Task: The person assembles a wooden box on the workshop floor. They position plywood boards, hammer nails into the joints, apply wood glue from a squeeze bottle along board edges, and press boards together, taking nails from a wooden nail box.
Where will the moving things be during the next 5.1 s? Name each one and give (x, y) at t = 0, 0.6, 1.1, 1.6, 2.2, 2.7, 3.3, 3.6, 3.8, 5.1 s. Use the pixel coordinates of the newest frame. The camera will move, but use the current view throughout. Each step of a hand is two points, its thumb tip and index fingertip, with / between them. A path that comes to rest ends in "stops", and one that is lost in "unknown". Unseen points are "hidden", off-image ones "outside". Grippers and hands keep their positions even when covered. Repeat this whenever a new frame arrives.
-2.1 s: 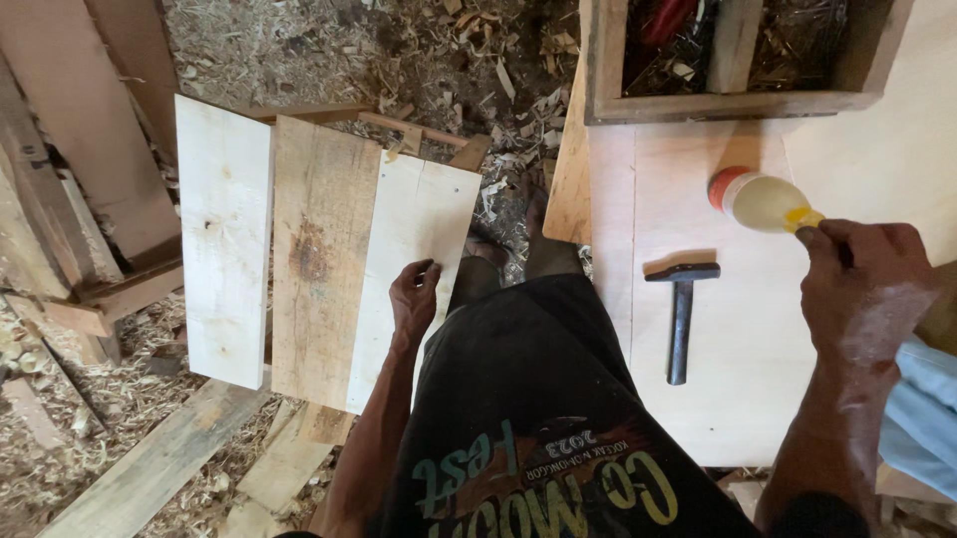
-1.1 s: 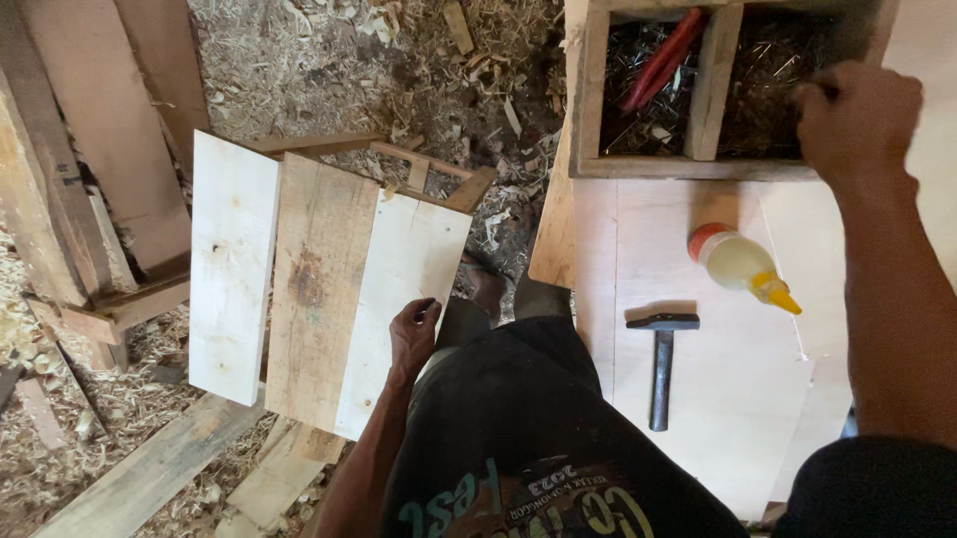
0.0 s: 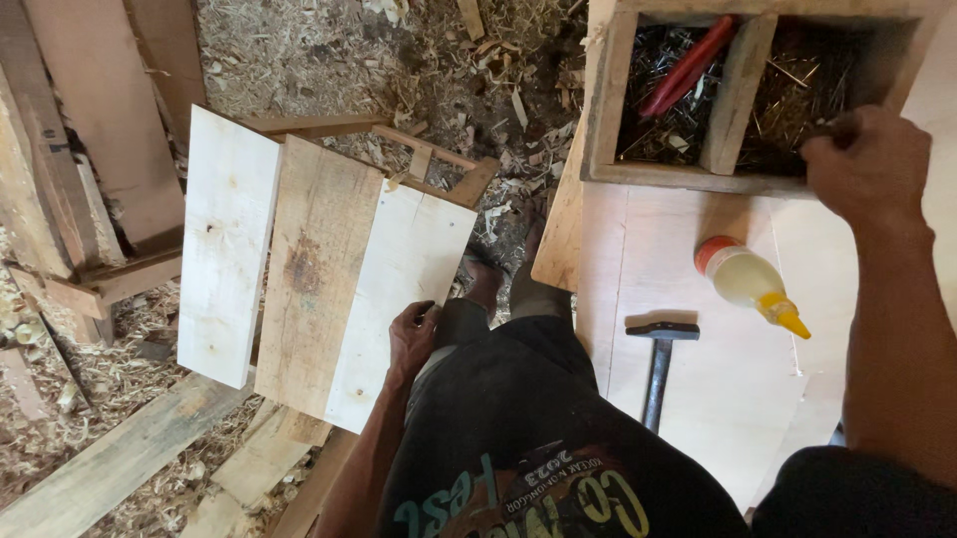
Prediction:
black-handled hammer: (659, 363) (659, 363) (659, 363) (659, 363) (692, 335) (579, 258) (300, 156) (294, 162) (300, 157) (287, 148)
small metal nail: hidden hidden hidden (529, 298) (348, 224) (304, 151) (316, 157) (317, 158) (321, 157) hidden
left hand: (436, 308)/(432, 303) (439, 303)/(435, 298) (493, 277)/(496, 267) (520, 310)/(528, 300) (349, 228)/(350, 222) (303, 152)/(305, 142) (331, 173)/(303, 153) (333, 174)/(305, 154) (336, 175)/(311, 155) (331, 208)/(303, 210)
right hand: (812, 139)/(827, 131) (834, 86)/(837, 70) (826, 192)/(826, 181) (527, 324)/(540, 306) (667, 333)/(683, 333) (574, 285)/(577, 275) (341, 202)/(352, 186) (337, 190)/(352, 175) (351, 180)/(368, 168) (325, 167)/(344, 153)

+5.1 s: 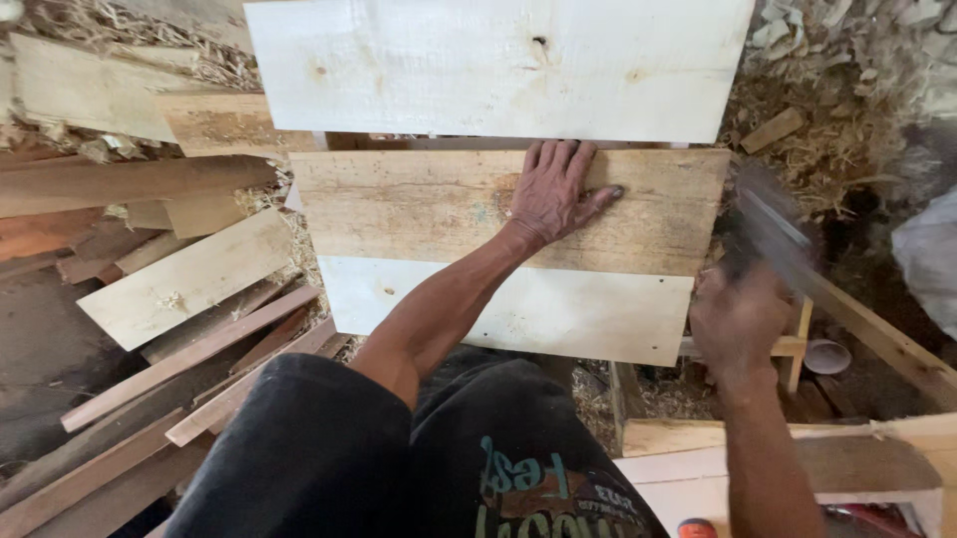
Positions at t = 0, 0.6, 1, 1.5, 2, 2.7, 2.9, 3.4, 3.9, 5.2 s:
black-handled hammer: (760, 227) (770, 200) (736, 194) (864, 210) (883, 377) (804, 205) (770, 272) (687, 231) (604, 275) (584, 252)
left hand: (616, 191)/(590, 138) (615, 189)/(591, 139) (618, 189)/(591, 137) (618, 186)/(593, 136) (614, 190)/(592, 138) (615, 186)/(592, 137) (612, 190)/(589, 140) (621, 185)/(595, 136) (551, 238)/(559, 205) (452, 296)/(445, 268)
right hand: (729, 260)/(748, 272) (730, 255)/(744, 267) (709, 273)/(720, 286) (753, 279)/(761, 290) (758, 293)/(759, 301) (730, 277)/(733, 288) (713, 269)/(721, 279) (663, 288)/(683, 296) (609, 344)/(632, 343) outside

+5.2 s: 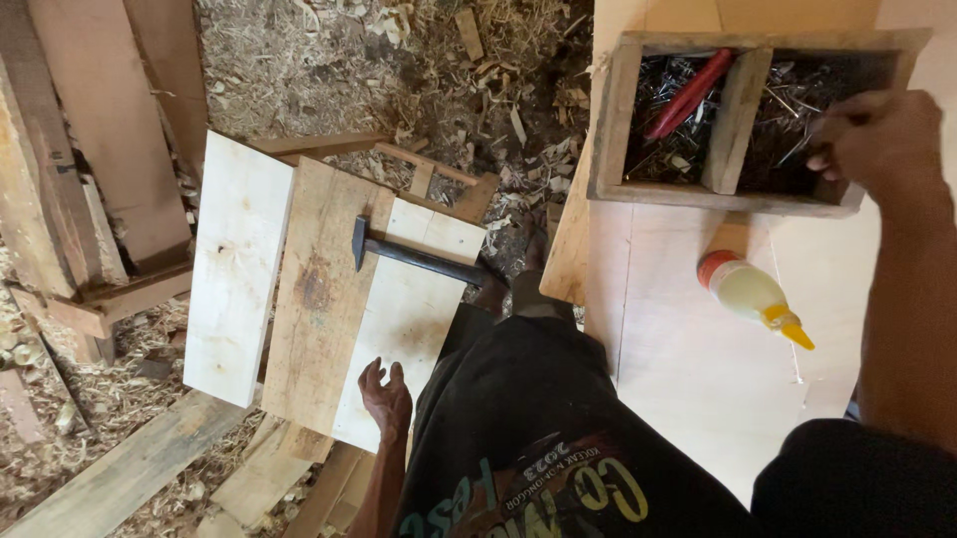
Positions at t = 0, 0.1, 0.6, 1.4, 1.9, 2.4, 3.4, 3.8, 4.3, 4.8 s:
left hand: (397, 366)/(379, 359) (399, 364)/(381, 357) (405, 355)/(388, 347) (406, 352)/(392, 345) (406, 351)/(392, 344) (406, 348)/(391, 343) (409, 348)/(394, 343) (407, 346)/(394, 344) (431, 323)/(427, 314) (460, 279)/(450, 257)
right hand: (822, 122)/(819, 126) (845, 108)/(840, 113) (833, 119)/(840, 122) (852, 99)/(852, 102) (765, 136)/(793, 136) (832, 123)/(840, 115) (828, 127)/(841, 126) (829, 111)/(842, 103) (856, 112)/(851, 113) (484, 246)/(484, 257)

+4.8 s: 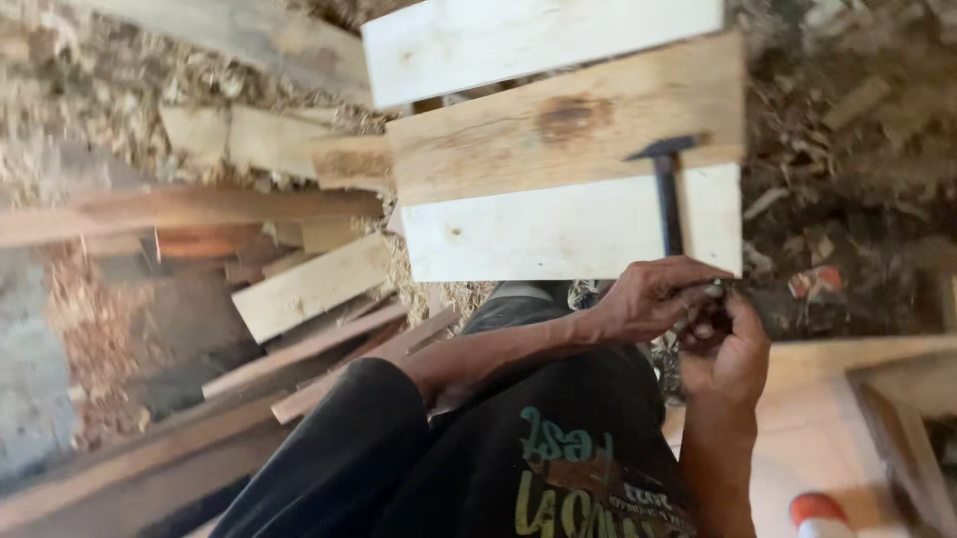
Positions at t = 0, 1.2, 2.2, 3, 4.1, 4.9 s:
black-handled hammer: (667, 187) (523, 139) (440, 113) (431, 53) (529, 93) (480, 99)
small metal nail: (716, 285) (446, 123) (445, 128) hidden hidden hidden
left hand: (702, 291)/(721, 270) (443, 131)/(441, 119) (444, 137)/(437, 123) (423, 129)/(451, 144) (431, 129)/(448, 134) (432, 131)/(452, 140)
right hand: (728, 287)/(717, 293) (522, 183)/(529, 177) (455, 144)/(474, 143) (458, 109)/(471, 113) (489, 122)/(504, 135) (461, 125)/(479, 138)

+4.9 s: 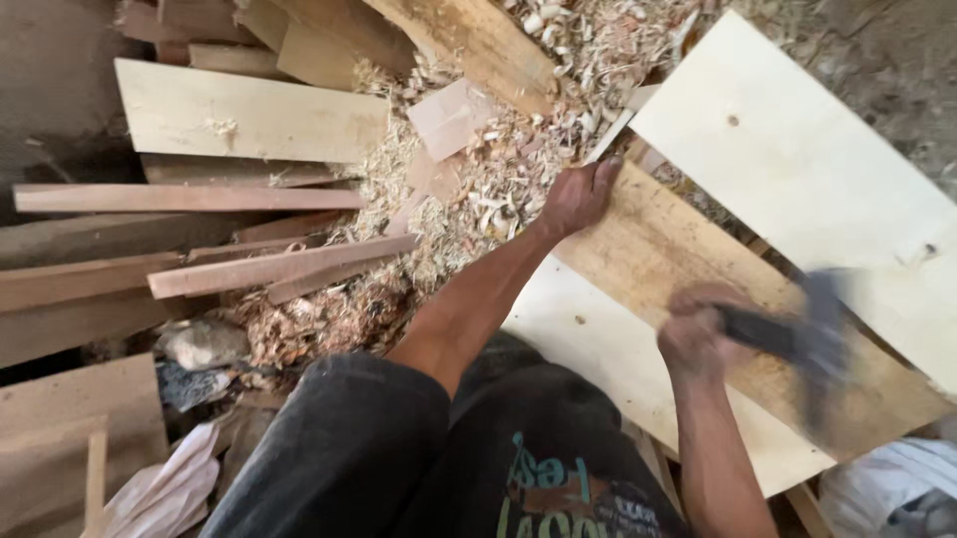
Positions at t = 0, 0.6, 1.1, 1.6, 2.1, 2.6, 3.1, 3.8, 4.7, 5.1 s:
black-handled hammer: (785, 338) (672, 214) (753, 238) (635, 224) (698, 324) (689, 310) (689, 310) (689, 310) (690, 301) (763, 489)
small metal nail: hidden hidden hidden hidden hidden hidden hidden hidden (599, 315) (707, 370)
left hand: (615, 159)/(612, 168) (612, 156)/(617, 160) (617, 152)/(616, 166) (612, 149)/(600, 170) (580, 177)/(571, 153) (535, 283)/(533, 242) (591, 320)/(597, 289) (658, 446)/(666, 432) (606, 305)/(603, 287) (700, 375)/(706, 367)
right hand: (712, 289)/(699, 294) (654, 280)/(672, 300) (689, 279)/(698, 282) (626, 281)/(649, 291) (681, 406)/(697, 409) outside outside outside (643, 340)/(672, 329) (702, 478)/(713, 470)

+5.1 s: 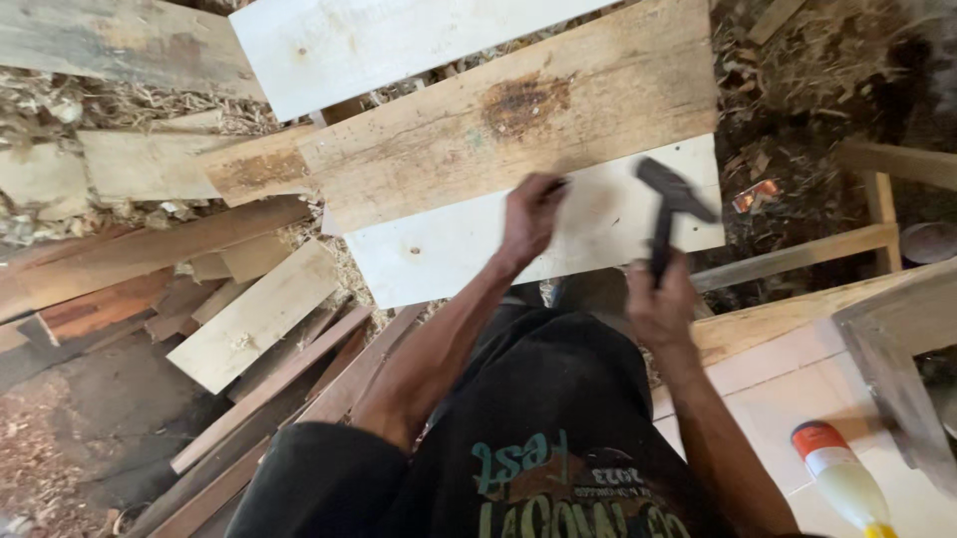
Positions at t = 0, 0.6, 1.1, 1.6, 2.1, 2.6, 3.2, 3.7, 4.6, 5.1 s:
black-handled hammer: (665, 221) (731, 246) (777, 176) (741, 186) (793, 195) (707, 165) (836, 186) (706, 164) (748, 214) (649, 152)
small metal nail: (564, 182) (674, 129) (673, 132) (678, 136) hidden hidden hidden hidden hidden hidden
left hand: (562, 191)/(561, 181) (669, 134)/(673, 123) (666, 141)/(674, 125) (674, 141)/(681, 124) (633, 211)/(611, 139) (632, 209)/(611, 140) (635, 206)/(612, 137) (632, 210)/(609, 142) (635, 201)/(612, 131) (528, 194)/(518, 160)
right hand: (638, 264)/(654, 248) (688, 285)/(691, 293) (723, 236)/(737, 240) (700, 226)/(723, 234) (713, 214)/(756, 200) (692, 220)/(716, 226) (764, 223)/(767, 238) (692, 213)/(712, 228) (697, 224)/(722, 220) (641, 229)/(664, 217)

